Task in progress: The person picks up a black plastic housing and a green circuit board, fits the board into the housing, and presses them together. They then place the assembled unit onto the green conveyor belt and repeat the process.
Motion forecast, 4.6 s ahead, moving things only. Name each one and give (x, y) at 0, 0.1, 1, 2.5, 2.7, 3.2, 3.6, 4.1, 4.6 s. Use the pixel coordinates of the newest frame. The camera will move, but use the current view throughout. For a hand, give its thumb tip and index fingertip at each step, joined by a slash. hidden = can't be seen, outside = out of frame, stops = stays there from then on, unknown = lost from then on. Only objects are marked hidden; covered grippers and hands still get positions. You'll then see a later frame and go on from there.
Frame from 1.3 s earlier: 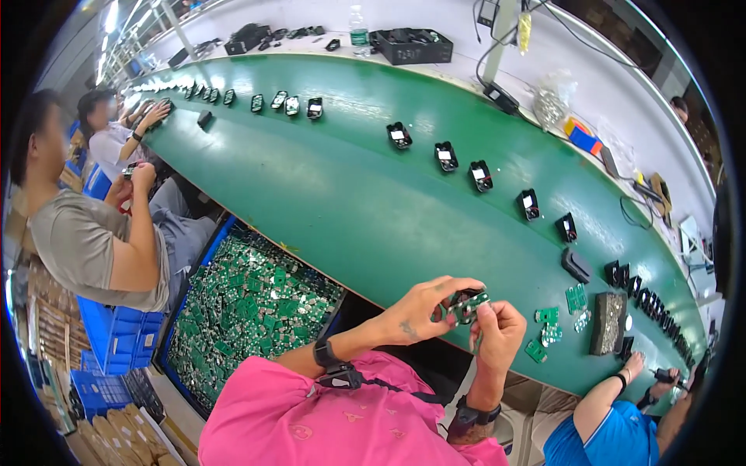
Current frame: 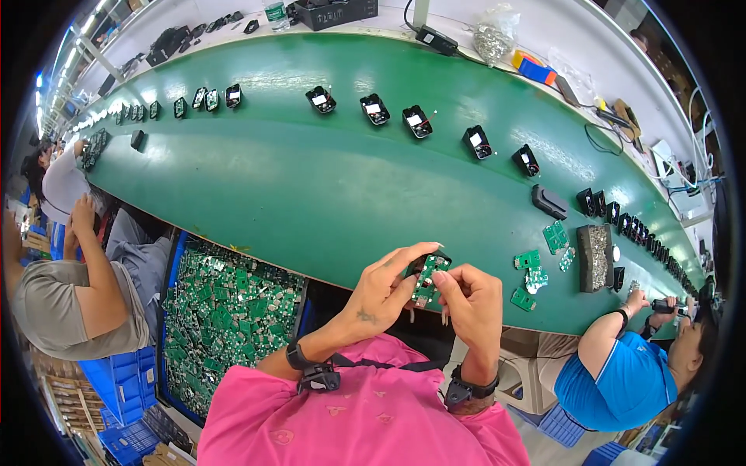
black plastic housing: (429, 275) (429, 275) (413, 254) (280, 96) stops
green circuit board: (429, 281) (429, 280) (412, 257) (280, 96) stops
black plastic housing: (321, 100) (321, 100) (321, 100) (417, 198) (428, 230) (443, 259) (445, 263) (455, 266) (459, 271)
green circuit board: (527, 260) (527, 260) (527, 260) (525, 264) (505, 258) (446, 268) (463, 272) (441, 272) (441, 270)
left hand: (408, 281)/(430, 243) (410, 283)/(429, 245) (404, 256)/(410, 232) (390, 227)/(396, 183) (419, 260)/(420, 212) (429, 288)/(437, 237) (432, 288)/(436, 237) (437, 288)/(437, 239) (436, 278)/(441, 244)
right hand: (436, 274)/(440, 287) (437, 273)/(442, 287) (418, 253)/(426, 226) (518, 274)/(538, 258) (511, 273)/(513, 269) (465, 264)/(459, 264) (478, 267)/(470, 270) (454, 269)/(451, 269) (446, 268)/(441, 262)

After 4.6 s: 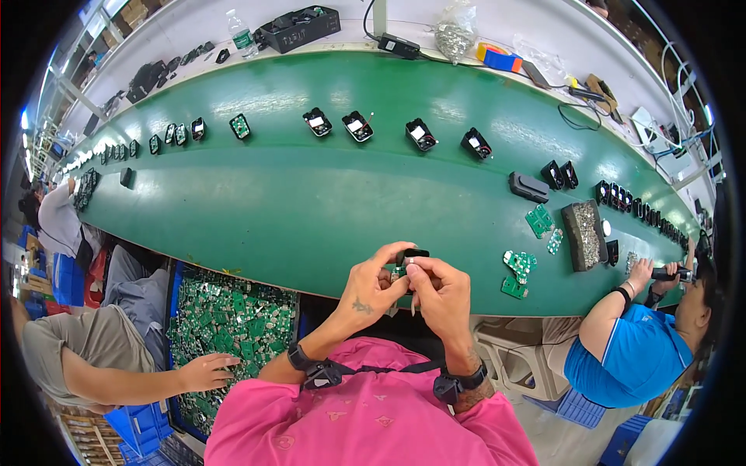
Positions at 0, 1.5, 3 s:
black plastic housing: (410, 266) (415, 260) (465, 264)
green circuit board: (404, 270) (416, 274) (453, 282)
left hand: (406, 279)/(407, 245) (406, 283)/(422, 249) (443, 276)/(443, 236)
right hand: (413, 268)/(408, 263) (420, 283)/(425, 285) (442, 277)/(449, 267)

